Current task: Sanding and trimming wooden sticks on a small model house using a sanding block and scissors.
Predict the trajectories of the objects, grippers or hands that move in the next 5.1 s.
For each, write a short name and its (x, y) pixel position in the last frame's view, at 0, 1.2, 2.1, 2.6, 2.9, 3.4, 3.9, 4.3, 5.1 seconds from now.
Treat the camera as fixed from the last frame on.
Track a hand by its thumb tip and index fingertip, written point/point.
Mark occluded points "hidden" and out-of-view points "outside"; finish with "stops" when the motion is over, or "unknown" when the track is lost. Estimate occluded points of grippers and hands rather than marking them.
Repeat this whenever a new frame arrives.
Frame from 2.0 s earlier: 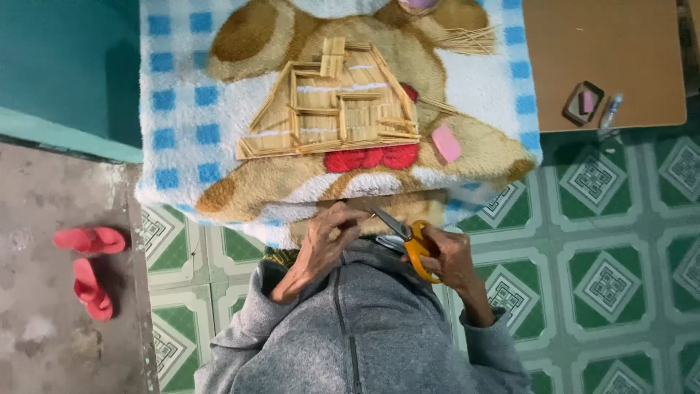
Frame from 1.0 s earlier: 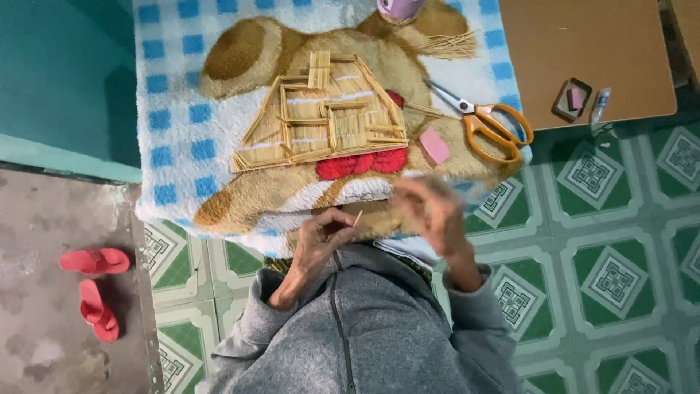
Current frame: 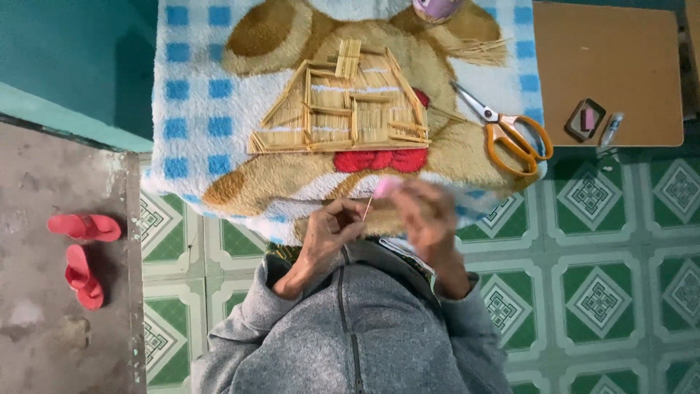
pink sanding block: (386, 189) (373, 213) (456, 148) stops
left hand: (365, 229)/(366, 217) (372, 228)/(370, 207) (369, 223)/(371, 222) (360, 204)/(363, 204) (346, 201)/(349, 201) (369, 213)/(373, 208) (369, 229)/(371, 226) (358, 214)/(365, 210) (361, 202)/(354, 217)
right hand: (405, 209)/(394, 189) (383, 223)/(374, 217) (387, 215)/(389, 219) (478, 141)/(477, 143) (463, 139)/(463, 143) (485, 107)/(486, 111) (479, 104)/(478, 106) (412, 197)/(406, 198) (480, 139)/(482, 135)

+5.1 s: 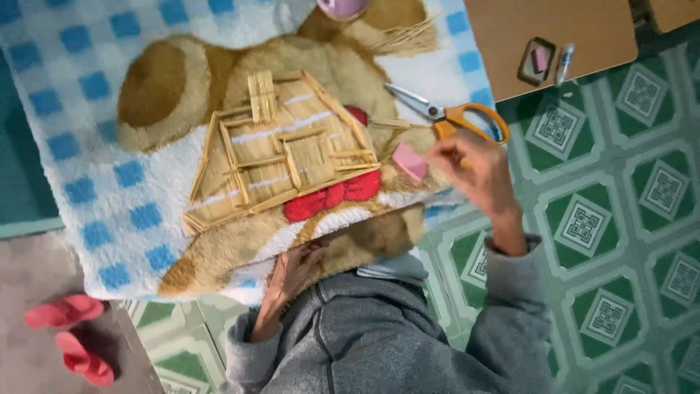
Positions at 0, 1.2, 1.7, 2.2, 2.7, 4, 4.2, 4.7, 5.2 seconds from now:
pink sanding block: (410, 162) (410, 162) (410, 162) (404, 161) (344, 263) (333, 253) (339, 256) (366, 237) (345, 259)
left hand: (327, 248)/(325, 261) (330, 274)/(347, 251) (338, 268)/(348, 265) (336, 266)/(339, 264) (338, 269)/(335, 248) (335, 272)/(335, 253) (332, 275)/(340, 260) (330, 284)/(329, 281) (329, 290)/(334, 271)
right hand: (430, 158)/(431, 153) (385, 230)/(385, 233) (368, 264)/(360, 256) (412, 172)/(417, 160) (373, 278)/(367, 275) (328, 268)/(326, 261) (348, 274)/(339, 271) (367, 263)/(372, 258) (348, 287)/(345, 285)

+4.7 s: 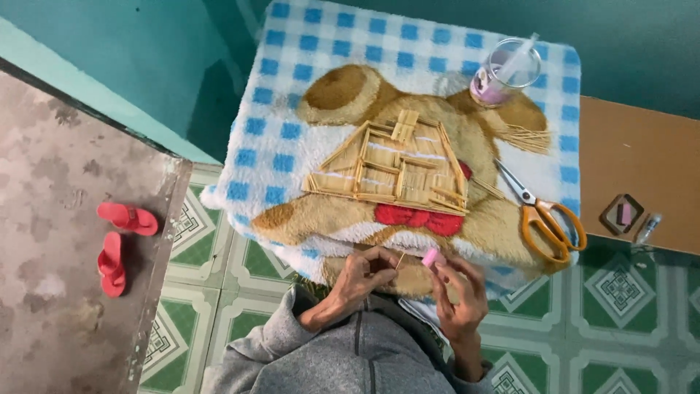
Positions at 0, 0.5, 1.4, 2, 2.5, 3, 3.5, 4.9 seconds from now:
pink sanding block: (432, 258) (407, 267) (448, 255) (414, 270) (419, 255) (423, 248) (425, 272) (437, 271)
left hand: (398, 270)/(397, 268) (393, 275)/(408, 260) (396, 277)/(405, 260) (395, 282)/(398, 257) (389, 282)/(394, 261) (396, 278)/(405, 254) (397, 271)/(392, 268) (395, 281)/(399, 274)
right hand: (432, 273)/(442, 266) (408, 282)/(412, 274) (444, 266)/(453, 261) (414, 282)/(417, 273) (423, 272)/(426, 264) (435, 265)/(432, 252) (419, 287)/(425, 265) (432, 280)/(448, 263)

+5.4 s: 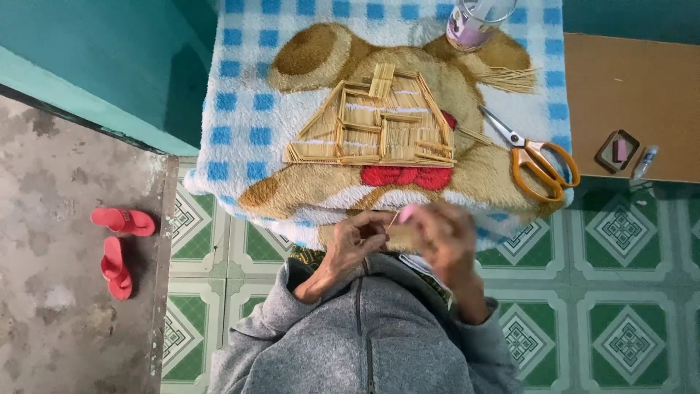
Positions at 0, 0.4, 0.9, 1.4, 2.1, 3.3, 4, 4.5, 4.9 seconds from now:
pink sanding block: (409, 214) (398, 224) (403, 215) (408, 206) (389, 216) (418, 200) (410, 205) (459, 178) (484, 164)
left hand: (383, 238)/(389, 221) (389, 240)/(391, 223) (387, 236)/(393, 223) (385, 228)/(393, 219) (380, 234)/(381, 222) (383, 227)/(386, 217) (381, 225)/(386, 216) (382, 224)/(387, 219) (388, 227)/(391, 226)
right hand: (411, 219)/(411, 206) (421, 212)/(423, 198) (412, 215)/(410, 199) (416, 214)/(415, 197) (409, 219)/(409, 200) (421, 208)/(423, 188) (409, 212)/(415, 193) (454, 180)/(469, 166) (448, 194)/(455, 183)

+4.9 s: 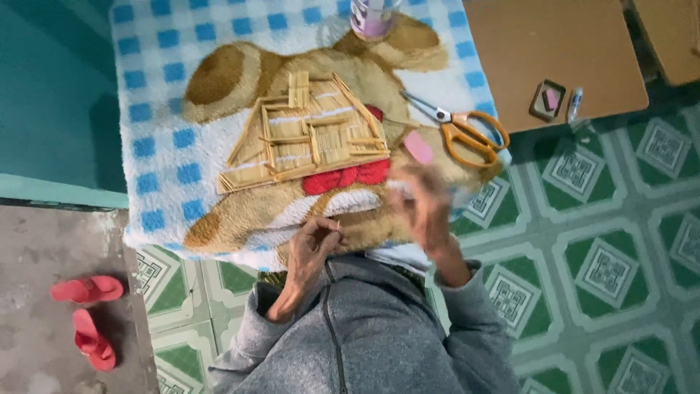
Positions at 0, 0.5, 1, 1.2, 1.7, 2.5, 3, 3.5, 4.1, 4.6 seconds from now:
orange-handled scissors: (450, 118) (450, 118) (450, 118) (450, 118) (451, 115) (401, 226) (386, 238) (388, 239) (446, 144) (445, 111)
short thin wooden stick: (338, 224) (356, 235) (355, 237) (353, 234) (349, 226) (340, 224) (338, 230) (342, 230) (346, 229) (349, 224)
left hand: (338, 233)/(341, 232) (354, 239)/(352, 241) (350, 240)/(352, 242) (347, 237)/(350, 236) (347, 235)/(347, 231) (337, 234)/(337, 228) (333, 235)/(338, 227) (333, 234)/(336, 235) (343, 236)/(343, 231) (344, 233)/(346, 229)
right hand: (384, 188)/(389, 174) (356, 233)/(360, 232) (359, 233)/(362, 235) (409, 218)/(401, 204) (466, 134)/(473, 117) (401, 251)/(418, 217) (386, 263)/(396, 226) (390, 260)/(402, 236) (450, 166)/(467, 154) (451, 137)/(464, 119)

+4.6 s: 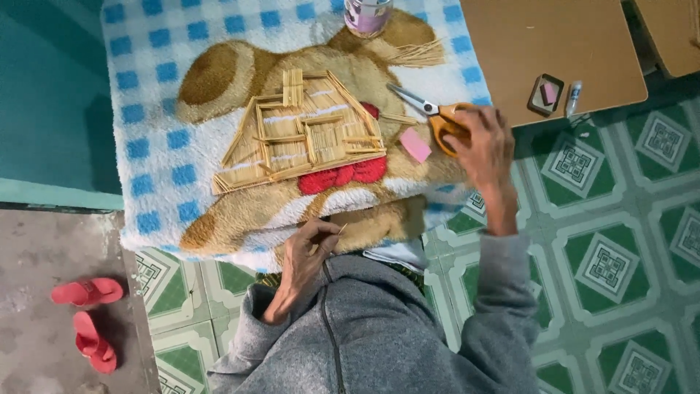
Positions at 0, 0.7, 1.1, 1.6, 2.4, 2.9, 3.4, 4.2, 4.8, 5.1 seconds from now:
small bunch of cut wooden sticks: (398, 118) (398, 118) (398, 118) (398, 118) (398, 118) (395, 119) (405, 100) (326, 248) (314, 246) (337, 245)
left hand: (338, 236)/(340, 232) (345, 241)/(347, 235) (340, 238)/(343, 232) (337, 238)/(338, 240) (333, 239)/(332, 245) (334, 237)/(337, 235) (333, 235)/(338, 235) (304, 265)/(333, 241) (325, 240)/(323, 252) (349, 254)/(341, 255)
right hand: (444, 137)/(457, 119) (406, 135)/(401, 132) (390, 119)/(397, 118) (408, 100)/(413, 105) (434, 65)/(428, 72) (399, 124)/(404, 114) (404, 102)/(414, 103) (341, 251)/(334, 255) (333, 252)/(327, 243) (328, 290)/(330, 228)

